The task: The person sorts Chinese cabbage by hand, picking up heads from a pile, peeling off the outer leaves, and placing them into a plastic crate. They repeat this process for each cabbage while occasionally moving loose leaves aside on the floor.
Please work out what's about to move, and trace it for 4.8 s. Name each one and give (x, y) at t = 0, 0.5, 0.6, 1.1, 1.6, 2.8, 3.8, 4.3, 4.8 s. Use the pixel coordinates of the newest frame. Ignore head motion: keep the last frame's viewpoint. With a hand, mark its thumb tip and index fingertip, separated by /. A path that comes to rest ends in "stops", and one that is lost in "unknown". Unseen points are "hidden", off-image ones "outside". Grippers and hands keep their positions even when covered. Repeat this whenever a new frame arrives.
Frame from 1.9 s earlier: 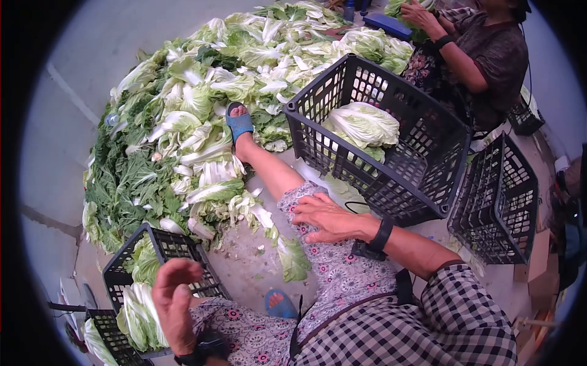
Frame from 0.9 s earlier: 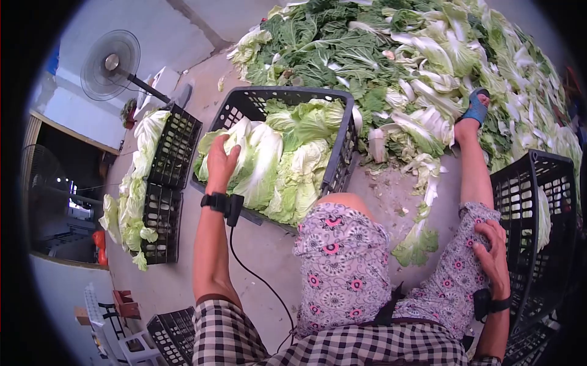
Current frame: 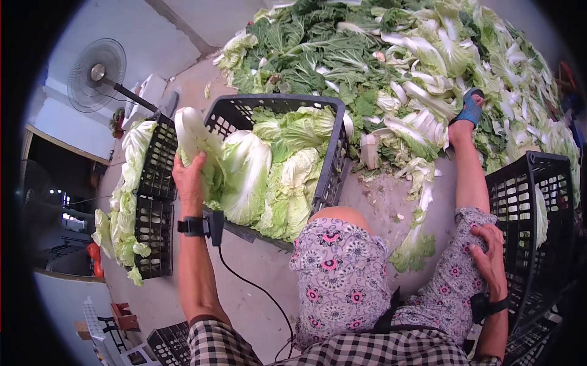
napa cabbage with loose green leaves: (198, 151) (519, 263) (514, 255) (460, 201) (495, 206) (543, 221) stops
left hand: (204, 153)/(193, 144) (498, 293)/(521, 210) (496, 274)/(515, 210) (478, 215)/(461, 156) (483, 249)/(478, 189) (473, 256)/(473, 226) (349, 249)/(339, 209) (362, 244)/(350, 204) (345, 242)/(341, 205)
right hand: (473, 251)/(477, 233) (494, 298)/(517, 208) (494, 285)/(505, 220) (453, 257)/(482, 193) (503, 238)/(496, 198) (551, 226)/(566, 209) (469, 280)/(474, 253) (496, 146)/(454, 108) (513, 349)/(514, 206)

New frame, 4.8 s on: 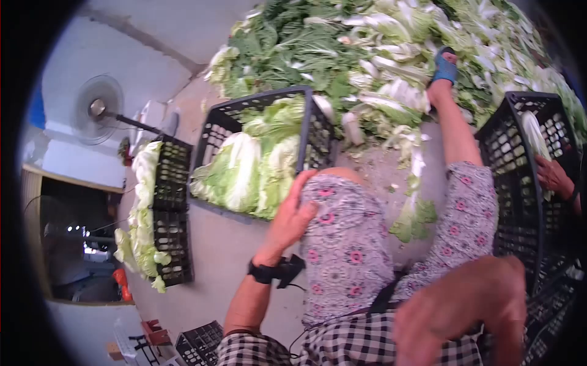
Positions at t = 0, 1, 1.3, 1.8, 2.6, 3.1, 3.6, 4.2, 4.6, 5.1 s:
pale green napa cabbage: (235, 171) (235, 163) (225, 166) (373, 156) (540, 155) (560, 177) (545, 150) (545, 150) (545, 150) hidden
left hand: (314, 203)/(310, 172) (258, 162)/(240, 155) (220, 149)/(207, 143) (366, 177)/(336, 111) (440, 170)/(428, 141) (435, 170)/(429, 157) (437, 180)/(436, 165) (317, 159)/(324, 138) (235, 155)/(220, 145) (246, 161)/(236, 153)
right hand: (469, 285)/(371, 89) (460, 214)/(461, 180) (461, 215)/(462, 183) (482, 223)/(479, 146) (524, 206)/(524, 162) (559, 195)/(566, 174) (549, 176)/(551, 161) (475, 201)/(476, 184) (476, 191)/(476, 181) (470, 184)/(469, 176)

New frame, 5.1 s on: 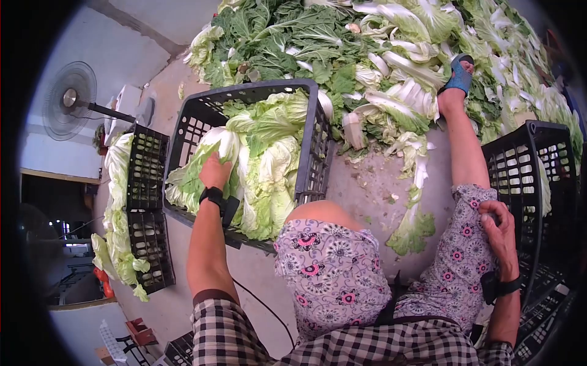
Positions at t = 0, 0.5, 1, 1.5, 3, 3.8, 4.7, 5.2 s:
small leafy napa cabbage: (209, 165) (207, 172) (463, 221) (426, 182) (540, 188) stops
left hand: (229, 164)/(217, 154) (188, 190)/(183, 158) (470, 249)/(482, 189) (466, 233)/(456, 178) (463, 239)/(463, 205) (461, 243)/(464, 211) (251, 191)/(240, 167) (262, 167)/(247, 151)
right hand: (486, 220)/(484, 209) (488, 226)/(489, 205) (485, 300)/(504, 197) (453, 248)/(492, 173) (554, 204)/(563, 190) (473, 238)/(477, 212) stops

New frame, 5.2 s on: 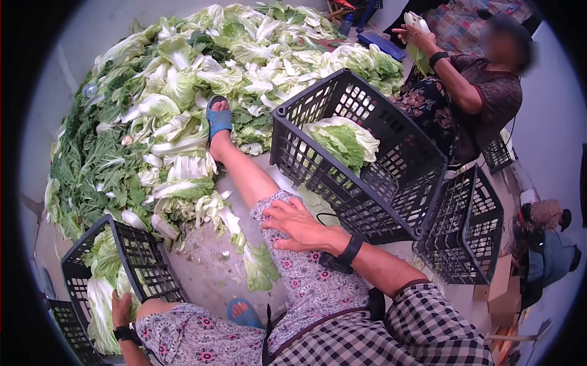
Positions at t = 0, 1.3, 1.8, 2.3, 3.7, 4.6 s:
left hand: (127, 295)/(115, 288) (131, 300)/(115, 295) (118, 290)/(106, 283) (115, 285)/(117, 294) (103, 285)/(94, 280) (105, 260)/(93, 259)
right hand: (279, 247)/(266, 225) (278, 245)/(265, 224) (278, 246)/(266, 226) (275, 246)/(263, 225) (272, 243)/(259, 223) (269, 237)/(259, 221)

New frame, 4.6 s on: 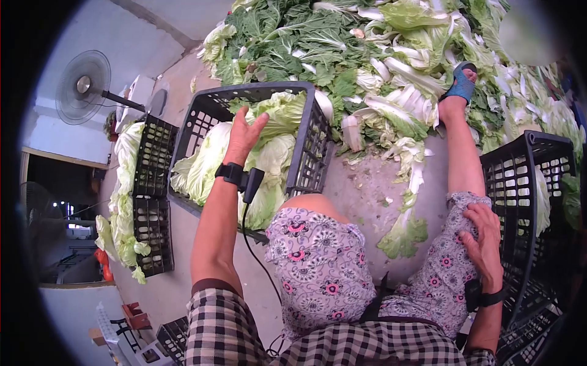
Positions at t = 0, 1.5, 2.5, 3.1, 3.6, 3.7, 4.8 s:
large white napa cabbage: (209, 163) (227, 164) (183, 149) (227, 104) (478, 207) (463, 191) (469, 175)
left hand: (270, 120)/(250, 111) (224, 147)/(204, 149) (170, 152)/(152, 157) (178, 148)/(148, 113) (475, 257)/(458, 150) (459, 235)/(432, 144) (459, 248)/(445, 160)
right hand: (464, 235)/(469, 215) (459, 220)/(463, 208) (467, 231)/(470, 217) (517, 249)/(548, 183) (498, 291)/(515, 195) (487, 285)/(505, 180) (490, 251)/(501, 185)

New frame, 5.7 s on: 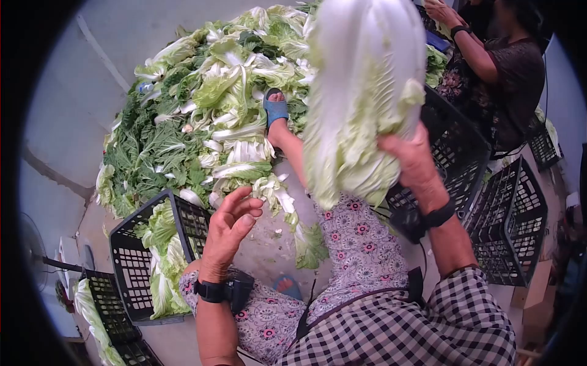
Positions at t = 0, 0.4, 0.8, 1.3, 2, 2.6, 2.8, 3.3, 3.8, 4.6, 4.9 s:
large white napa cabbage: (364, 99) (438, 98) (392, 133) (390, 128) stops
ruffled green napa cabbage: (160, 227) (160, 227) (160, 227) (160, 227) (160, 227) (160, 227) (160, 227) (160, 227) (160, 227) (129, 231) (111, 218)
left hand: (253, 217)/(249, 188) (266, 221)/(263, 200) (271, 225)/(270, 204) (275, 228)/(273, 208) (138, 254)/(133, 242) (146, 266)/(147, 266) (150, 251)/(153, 252) (155, 248)/(158, 251) (151, 227)/(138, 219) (123, 247)/(113, 241) (104, 253)/(96, 242)
right hand: (377, 139)/(377, 107) (443, 121)/(452, 98) (408, 142)/(408, 127) (259, 183)/(237, 140) (338, 218)/(325, 199) (325, 212)/(316, 195) (320, 211)/(314, 195) (317, 208)/(313, 193) (316, 207)/(313, 193) (321, 205)/(319, 192) (320, 212)/(311, 185)

